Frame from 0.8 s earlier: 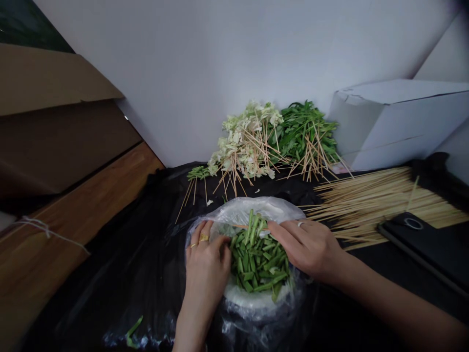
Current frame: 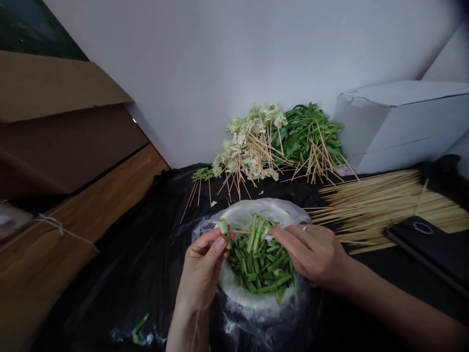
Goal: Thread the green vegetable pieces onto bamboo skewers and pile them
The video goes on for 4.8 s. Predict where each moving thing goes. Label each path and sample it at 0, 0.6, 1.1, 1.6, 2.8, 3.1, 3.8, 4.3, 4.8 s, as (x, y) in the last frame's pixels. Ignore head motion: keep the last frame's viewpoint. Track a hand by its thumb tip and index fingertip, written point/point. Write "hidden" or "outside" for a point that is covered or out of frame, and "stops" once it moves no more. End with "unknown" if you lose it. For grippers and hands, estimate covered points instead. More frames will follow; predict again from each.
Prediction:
green bean piece: (224, 231) (229, 231) (233, 233) (237, 235) (253, 227) (252, 227) (248, 234) stops
left hand: (227, 240)/(223, 232) (231, 239)/(226, 230) (232, 241)/(228, 234) (239, 243)/(233, 236) (256, 259)/(264, 252) (250, 252)/(254, 248) (234, 236)/(228, 229) (231, 235)/(229, 230) (238, 239)/(236, 235)

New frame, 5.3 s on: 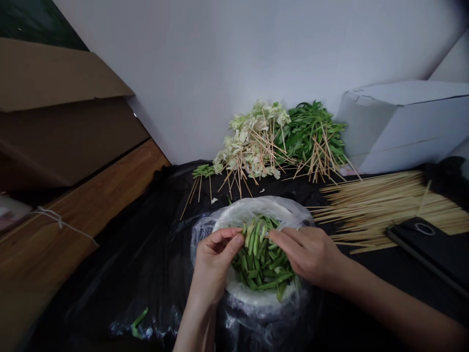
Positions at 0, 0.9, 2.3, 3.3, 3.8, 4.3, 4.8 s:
bamboo skewer: (267, 238) (272, 230) (268, 235) (230, 226) (186, 191) stops
green bean piece: (249, 235) (254, 225) (250, 231) (177, 216) hidden hidden hidden
green bean piece: (244, 230) (249, 223) (245, 228) (171, 218) hidden hidden hidden
green bean piece: hidden hidden (241, 227) (164, 220) hidden hidden hidden
left hand: (243, 236)/(240, 233) (249, 245)/(253, 246) (245, 237)/(239, 228) (245, 228)/(256, 228) (189, 171)/(189, 172) (200, 175)/(197, 175) (230, 226)/(235, 221)
right hand: (283, 242)/(269, 236) (289, 232)/(276, 224) (285, 240)/(271, 232) (282, 241)/(272, 232) (289, 220)/(281, 207) (331, 183)/(325, 183) (338, 202)/(333, 206)

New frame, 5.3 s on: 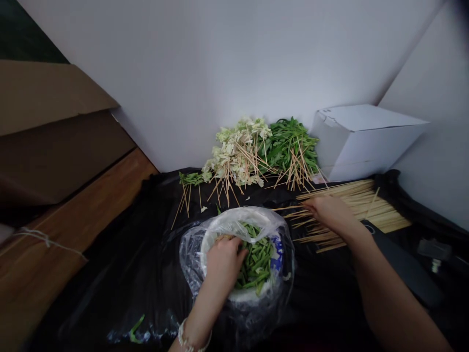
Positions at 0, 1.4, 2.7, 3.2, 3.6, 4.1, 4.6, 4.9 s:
bamboo skewer: (308, 205) (260, 226) (270, 224) (275, 228) (275, 229) (276, 230) (278, 231) (284, 234)
green bean piece: hidden (226, 238) (215, 232) (214, 227) (215, 227) (214, 227) (216, 228) (220, 231)
left hand: (243, 249)/(244, 248) (228, 241)/(230, 236) (218, 236)/(221, 225) (218, 234)/(221, 225) (219, 235)/(222, 226) (218, 235)/(221, 226) (221, 236)/(221, 228) (224, 241)/(223, 237)
right hand: (306, 205)/(308, 209) (250, 234)/(234, 228) (260, 230)/(243, 224) (256, 234)/(241, 227) (254, 237)/(241, 229) (255, 238)/(242, 229) (254, 238)/(241, 230) (254, 241)/(242, 233)

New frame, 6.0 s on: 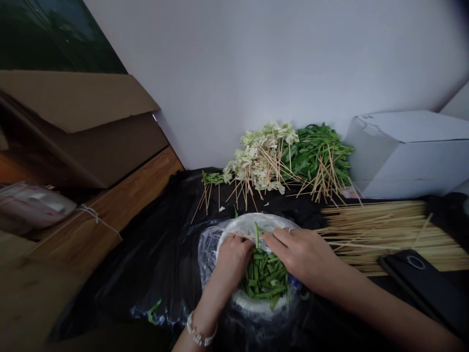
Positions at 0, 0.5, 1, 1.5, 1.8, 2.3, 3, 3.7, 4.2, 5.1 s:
green bean piece: hidden (239, 242) (234, 233) (234, 234) (235, 235) (238, 235) (244, 235) (254, 228) (254, 228) (252, 235)
left hand: (249, 249)/(255, 248) (243, 240)/(245, 239) (237, 234)/(239, 223) (236, 234)/(241, 231) (236, 233)/(241, 231) (237, 233)/(246, 229) (248, 240)/(251, 240) (249, 249)/(260, 249) (258, 252)/(263, 250) (236, 238)/(233, 231)
right hand: (277, 244)/(268, 241) (285, 240)/(268, 230) (281, 242)/(266, 233) (277, 245)/(265, 236) (277, 246)/(264, 237) (276, 248)/(264, 238) (273, 250)/(262, 240) (283, 239)/(267, 228) (281, 239)/(268, 229) (282, 244)/(265, 235)

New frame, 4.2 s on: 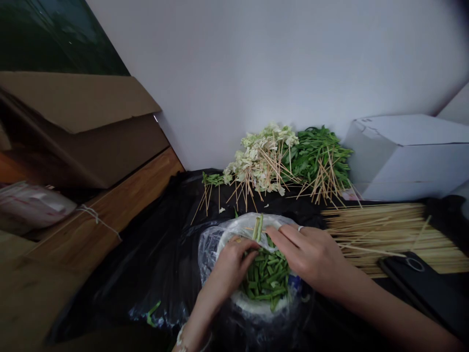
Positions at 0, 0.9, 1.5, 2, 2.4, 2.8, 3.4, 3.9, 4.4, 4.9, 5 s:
bamboo skewer: (315, 242) (310, 246) (310, 247) (308, 251) (315, 244) (314, 244) (308, 234) (305, 238) stops
green bean piece: (260, 228) (258, 234) (257, 236) (254, 239) (261, 229) (260, 230) (261, 225) (257, 231) stops
green bean piece: (256, 229) (253, 235) (252, 237) (249, 241) (257, 231) (256, 232) (257, 226) (252, 231) stops
green bean piece: hidden (236, 233) (240, 234) (245, 236) (251, 231) (250, 232) (252, 226) (248, 233) stops
left hand: (258, 253)/(264, 252) (237, 239)/(235, 231) (239, 241)/(238, 233) (246, 246)/(242, 239) (240, 250)/(246, 250) (248, 255)/(258, 253) (236, 235)/(238, 226) (237, 235)/(238, 226) (239, 236)/(240, 228) (243, 238)/(244, 232) (243, 239)/(245, 234)
right hand: (282, 240)/(269, 230) (283, 245)/(266, 236) (279, 248)/(265, 237) (276, 251)/(262, 241) (286, 242)/(269, 232) (283, 243)/(268, 233) (280, 232)/(268, 229) (276, 235)/(264, 232) (275, 236)/(264, 232) (277, 241)/(263, 234) (277, 242)/(263, 236)

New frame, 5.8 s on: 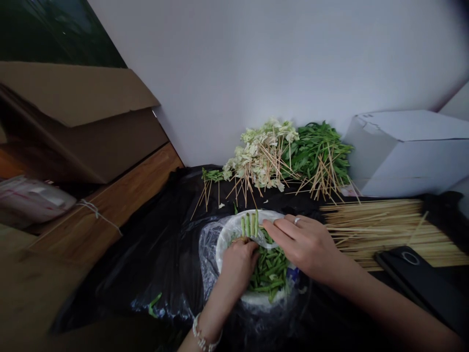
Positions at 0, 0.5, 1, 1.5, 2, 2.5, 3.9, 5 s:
bamboo skewer: (304, 229) (309, 224) (304, 232) (304, 237) (317, 249) (262, 227) (216, 191) (207, 197)
green bean piece: (256, 223) (261, 215) (255, 225) (254, 227) (254, 232) (221, 218) hidden hidden
green bean piece: (253, 225) (257, 217) (250, 226) (250, 228) (250, 233) (217, 218) hidden hidden
green bean piece: (248, 225) (252, 217) (246, 226) (245, 228) (245, 233) (213, 218) hidden hidden
green bean piece: (243, 227) (247, 218) (241, 227) (240, 230) (241, 234) (209, 218) hidden hidden
green bean piece: hidden (239, 234) (233, 227) (234, 227) (237, 230) (206, 217) hidden hidden
left hand: (256, 253)/(260, 251) (241, 239)/(241, 233) (232, 228)/(234, 223) (234, 230)/(235, 226) (237, 234)/(237, 229) (214, 218)/(214, 217) (219, 185)/(217, 189) (257, 212)/(266, 208)
right hand: (275, 232)/(264, 223) (282, 226)/(269, 218) (276, 235)/(263, 226) (274, 238)/(262, 229) (275, 246)/(263, 233) (278, 236)/(264, 226) (301, 202)/(295, 192) (320, 223)/(319, 216)

